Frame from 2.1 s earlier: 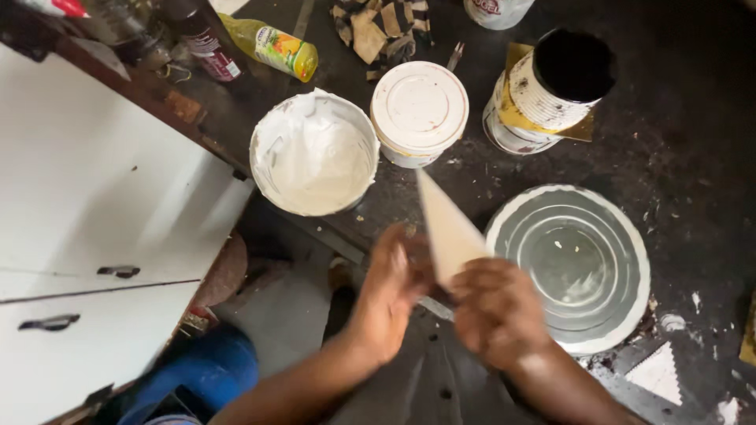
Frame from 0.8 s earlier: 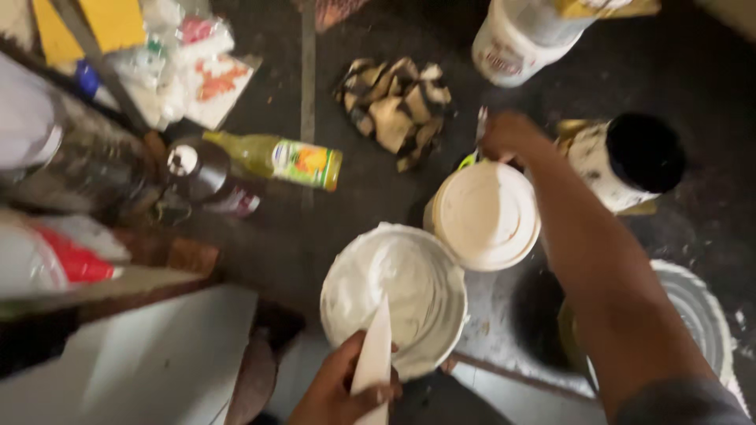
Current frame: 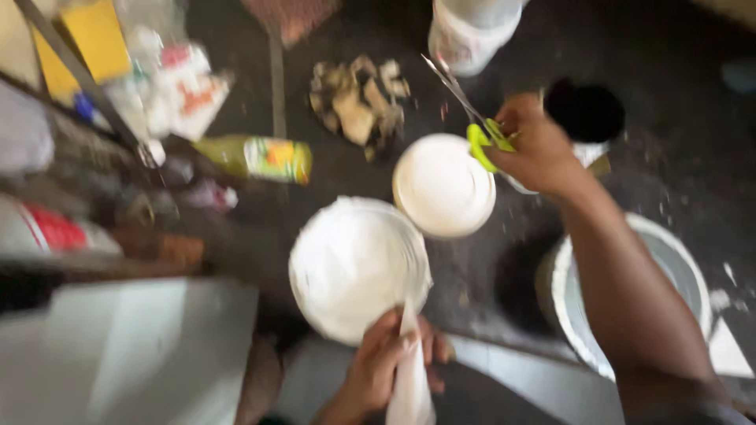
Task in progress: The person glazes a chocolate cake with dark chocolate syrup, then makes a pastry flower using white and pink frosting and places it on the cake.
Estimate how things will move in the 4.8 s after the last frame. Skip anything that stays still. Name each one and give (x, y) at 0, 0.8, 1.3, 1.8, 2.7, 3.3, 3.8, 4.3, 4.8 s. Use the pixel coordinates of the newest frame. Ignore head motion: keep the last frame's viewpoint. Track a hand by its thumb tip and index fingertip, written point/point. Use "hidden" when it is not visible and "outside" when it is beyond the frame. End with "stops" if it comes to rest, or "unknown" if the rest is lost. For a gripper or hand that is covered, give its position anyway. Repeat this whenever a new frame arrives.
white piping bag: (410, 378) outside outside outside outside outside (447, 407) (604, 415) outside
green-handled scissors: (475, 118) outside outside outside (549, 417) (456, 328) (475, 285) stops
left hand: (411, 330)/(424, 333) outside outside outside outside outside (426, 331)/(435, 330) (543, 345)/(529, 309) outside/(630, 364)
right hand: (490, 154)/(505, 123) outside outside outside outside (462, 371)/(460, 346) (489, 370)/(478, 313) outside/(639, 419) outside

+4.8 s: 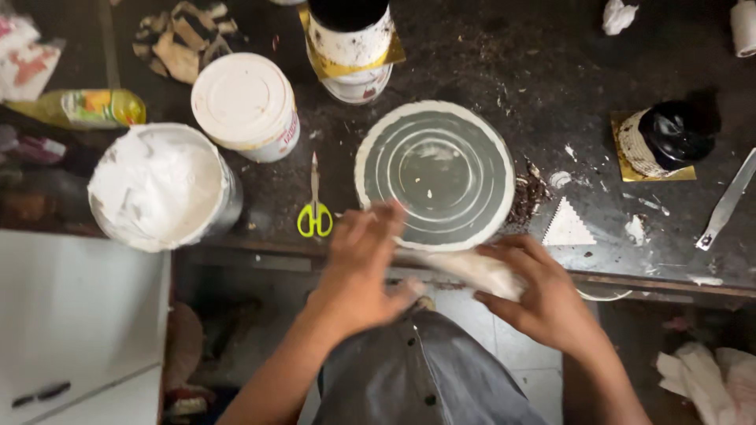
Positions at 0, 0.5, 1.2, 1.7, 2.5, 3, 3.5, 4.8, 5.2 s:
white piping bag: (470, 269) (476, 190) (522, 180) (587, 154) (554, 129) (422, 120) (423, 126) (443, 119) (457, 114)
left hand: (404, 282)/(385, 216) (476, 207)/(455, 184) (521, 190)/(510, 161) (576, 192)/(556, 146) (373, 165)/(375, 165) (338, 263)/(342, 254) (324, 254)/(327, 238) (331, 255)/(337, 239) (331, 255)/(338, 241)
right hand: (485, 302)/(490, 249) (500, 175)/(495, 144) (555, 133)/(551, 121) (636, 117)/(599, 109) (593, 74)/(571, 99) (404, 76)/(409, 90) (403, 83)/(409, 97) (431, 70)/(440, 77) (457, 62)/(460, 74)

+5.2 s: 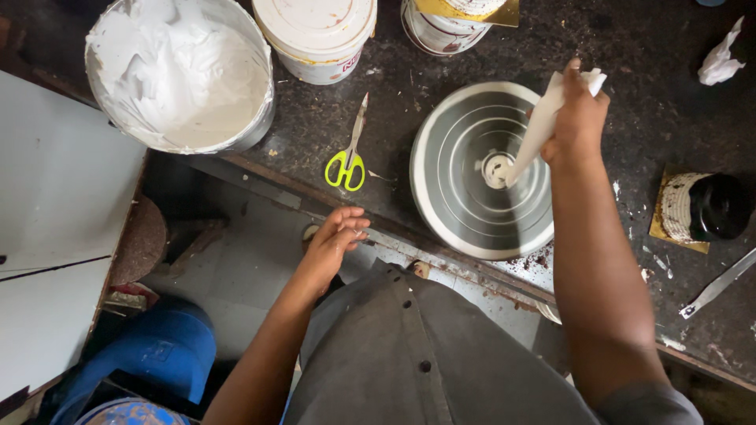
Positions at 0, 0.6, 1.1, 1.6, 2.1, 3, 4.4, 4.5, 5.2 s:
white piping bag: (543, 120) (557, 127) (560, 137) (582, 165) (638, 225) (538, 223) (400, 276) (386, 264) (379, 211)
round grey cake turntable: (496, 170) (496, 170) (496, 170) (502, 173) (494, 177) (482, 178) stops
white squeeze bottle: outside outside outside outside outside outside (536, 200) (540, 203) (554, 229)
left hand: (350, 226)/(360, 211) (350, 227)/(360, 213) (350, 230)/(360, 214) (411, 208)/(419, 204) (422, 212)/(427, 209) (559, 245)/(563, 222) (404, 266)/(390, 255) (393, 254)/(379, 241) (390, 201)/(380, 186)
right hand: (577, 61)/(567, 75) (607, 75)/(582, 84) (606, 87)/(584, 94) (618, 108)/(597, 128) (673, 184)/(648, 191) outside (598, 235)/(613, 211) (589, 236)/(602, 211) (574, 247)/(588, 223)

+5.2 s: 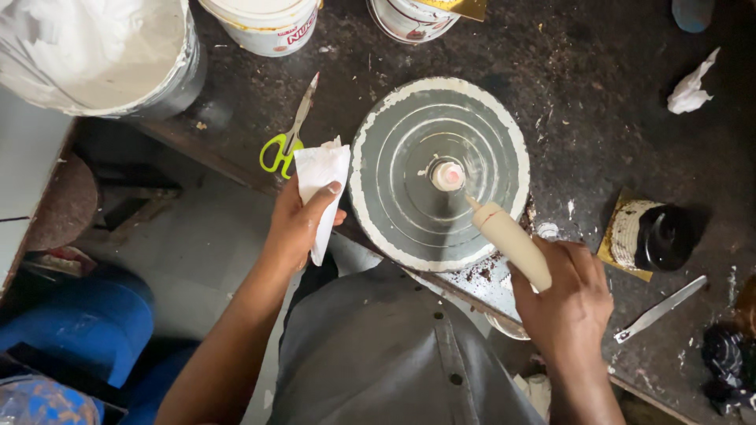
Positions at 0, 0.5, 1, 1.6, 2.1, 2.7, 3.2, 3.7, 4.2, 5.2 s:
white piping bag: (323, 195) (329, 192) (331, 198) (332, 200) (332, 198) (333, 201) (334, 201) (331, 202) (331, 202) (332, 211)
white squeeze bottle: (512, 242) (508, 242) (502, 232) (501, 236) (500, 230) (503, 227) (507, 217) (506, 211) (502, 210) (534, 226)
left hand: (334, 185)/(329, 168) (339, 186)/(337, 168) (342, 190)/(342, 175) (344, 193)/(341, 174) (344, 194)/(340, 174) (345, 196)/(341, 175) (345, 197)/(341, 177) (344, 197)/(339, 180) (346, 197)/(338, 179) (345, 202)/(336, 185)
right hand: (519, 263)/(536, 241) (521, 259)/(533, 237) (520, 253)/(528, 230) (526, 252)/(533, 228) (522, 249)/(533, 228) (528, 242)/(536, 224) (538, 236)/(541, 219) (537, 225)/(535, 208) (535, 227)/(533, 208) (552, 244)/(568, 226)

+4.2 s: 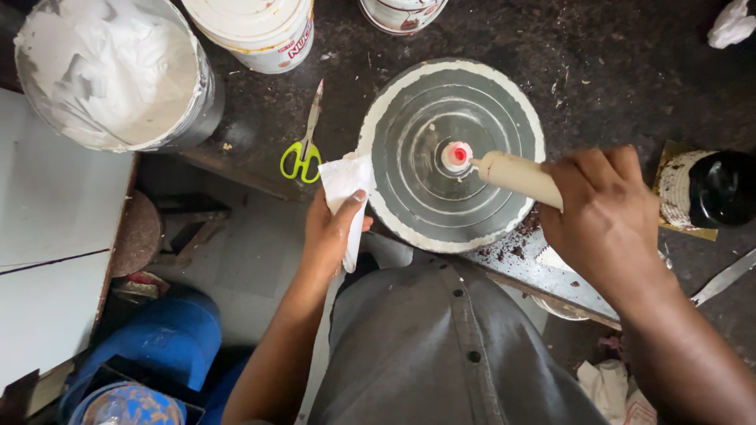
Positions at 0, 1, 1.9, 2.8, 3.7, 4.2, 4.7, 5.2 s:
white piping bag: (347, 201) (350, 209) (304, 244) (186, 180) (258, 168) (280, 198) (252, 178) (193, 93)
green-handled scissors: (307, 141) (307, 141) (307, 141) (317, 169) (492, 243) (483, 205) (505, 139) outside
white squeeze bottle: (520, 178) (560, 189) (611, 88) stops
white and pink frosting flower: (457, 156) (457, 156) (457, 156) (457, 156) (457, 156) (463, 154) (482, 71) outside
left hand: (359, 194)/(351, 177) (359, 199)/(350, 184) (309, 233)/(299, 216) (196, 182)/(208, 153) (270, 171)/(280, 140) (295, 198)/(298, 163) (264, 179)/(268, 146) (199, 81)/(213, 59)
right hand: (552, 190)/(545, 171) (578, 205)/(592, 183) (499, 210)/(492, 205) (319, 190)/(338, 182) (481, 275)/(503, 255) (480, 234)/(493, 212) (499, 168)/(508, 146) outside

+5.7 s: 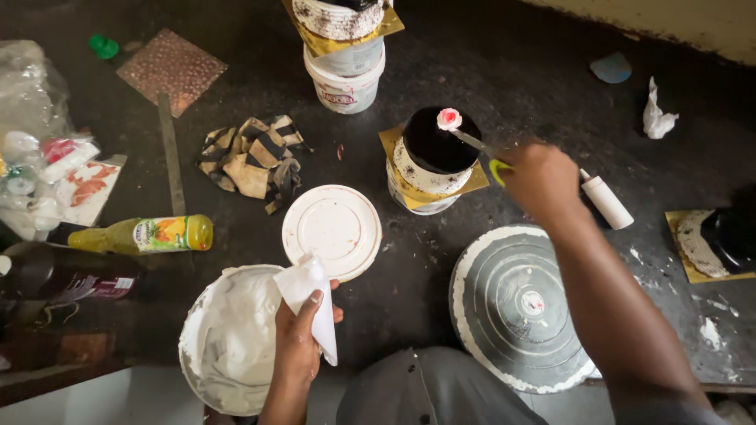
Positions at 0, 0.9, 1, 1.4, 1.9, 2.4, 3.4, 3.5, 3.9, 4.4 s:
white piping bag: (310, 301) (397, 340) (484, 341) (658, 383) (712, 346) (552, 276) (520, 265) (522, 264) (530, 258) (539, 251)
green-handled scissors: (487, 150) (402, 318) stops
white and pink frosting flower: (449, 119) (473, 133) (473, 133) (473, 133) (473, 133) hidden hidden hidden hidden hidden
left hand: (317, 292)/(316, 271) (394, 346)/(390, 317) (480, 360)/(461, 325) (642, 389)/(608, 341) (471, 234)/(467, 234) (426, 398)/(416, 380) (446, 396)/(435, 374) (446, 397)/(434, 375) stops
right hand: (506, 173)/(500, 154) (462, 325)/(448, 293) (496, 318)/(478, 307) (662, 358)/(634, 350) outside/(755, 314) (534, 261)/(513, 230) (502, 238)/(492, 226) (504, 235)/(494, 224) (512, 227)/(505, 217) (533, 218)/(524, 210)

